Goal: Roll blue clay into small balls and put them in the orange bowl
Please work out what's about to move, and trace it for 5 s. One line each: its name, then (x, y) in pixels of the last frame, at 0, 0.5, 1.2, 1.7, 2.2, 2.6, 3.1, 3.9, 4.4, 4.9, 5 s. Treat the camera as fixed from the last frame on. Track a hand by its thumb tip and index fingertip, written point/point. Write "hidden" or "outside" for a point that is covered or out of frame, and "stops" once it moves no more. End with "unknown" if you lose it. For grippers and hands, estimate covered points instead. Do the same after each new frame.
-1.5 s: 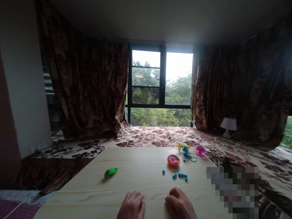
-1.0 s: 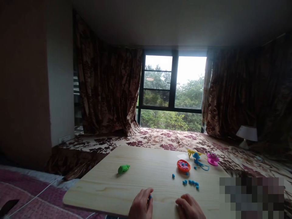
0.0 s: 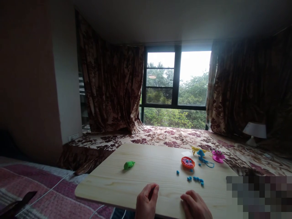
right hand: (185, 202)/(181, 199) (187, 198)/(183, 195) (186, 194)/(184, 197) (186, 197)/(184, 201) (181, 217)/(175, 206) outside/(178, 203) (179, 216)/(178, 197) outside/(187, 203) outside/(184, 203) outside/(182, 200) outside/(178, 204)

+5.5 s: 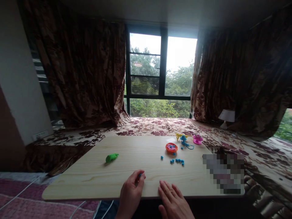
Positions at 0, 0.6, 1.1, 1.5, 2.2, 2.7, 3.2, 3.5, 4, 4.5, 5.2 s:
small blue clay piece: (141, 175) (140, 175) (139, 175) (150, 173) (168, 171) hidden hidden hidden hidden hidden hidden
left hand: (144, 176)/(145, 173) (144, 176)/(145, 173) (142, 176)/(144, 168) (152, 170)/(152, 170) (157, 175)/(160, 172) (150, 178)/(154, 177) stops
right hand: (160, 203)/(157, 187) (163, 181)/(161, 181) (156, 153)/(156, 149) (168, 164)/(162, 161) (169, 173)/(168, 170) (168, 188)/(163, 182) (167, 191)/(164, 181) (170, 199)/(169, 186) (166, 203)/(166, 186) (164, 201)/(163, 185) (172, 203)/(171, 181)

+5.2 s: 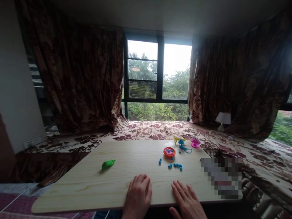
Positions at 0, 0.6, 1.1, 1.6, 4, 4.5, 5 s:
right hand: (170, 209)/(169, 186) (169, 208)/(167, 189) (164, 205)/(163, 189) (162, 195)/(160, 184) (164, 194)/(161, 183) (161, 196)/(158, 184) (159, 201)/(157, 188)

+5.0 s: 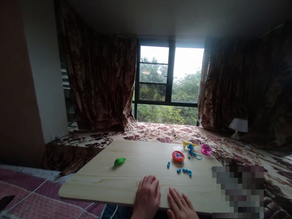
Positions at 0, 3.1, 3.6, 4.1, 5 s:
small blue clay ball: (168, 166) (168, 166) (168, 166) (168, 166) (156, 168)
left hand: (158, 187)/(162, 186) (158, 187)/(162, 185) (159, 187)/(162, 184) (159, 187)/(162, 185) (157, 169)/(160, 165)
right hand: (169, 206)/(167, 192) (168, 209)/(166, 194) (172, 210)/(169, 194) (172, 210)/(168, 196) (185, 191)/(177, 185)

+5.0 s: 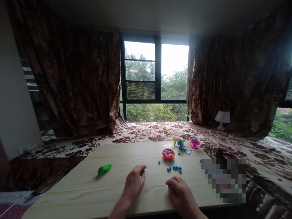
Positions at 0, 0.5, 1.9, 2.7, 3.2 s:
left hand: (144, 172)/(148, 168) (137, 179)/(143, 175) (143, 197)/(144, 183) (141, 197)/(138, 182) (144, 200)/(140, 184)
right hand: (174, 190)/(165, 186) (167, 196)/(157, 193) (168, 208)/(166, 194) (170, 212)/(168, 190) outside/(171, 191)

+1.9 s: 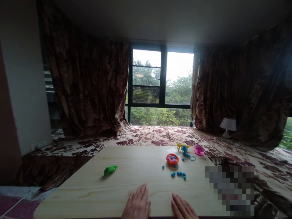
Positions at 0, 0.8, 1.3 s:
right hand: (172, 214)/(171, 199) (175, 218)/(173, 195) outside/(176, 196)

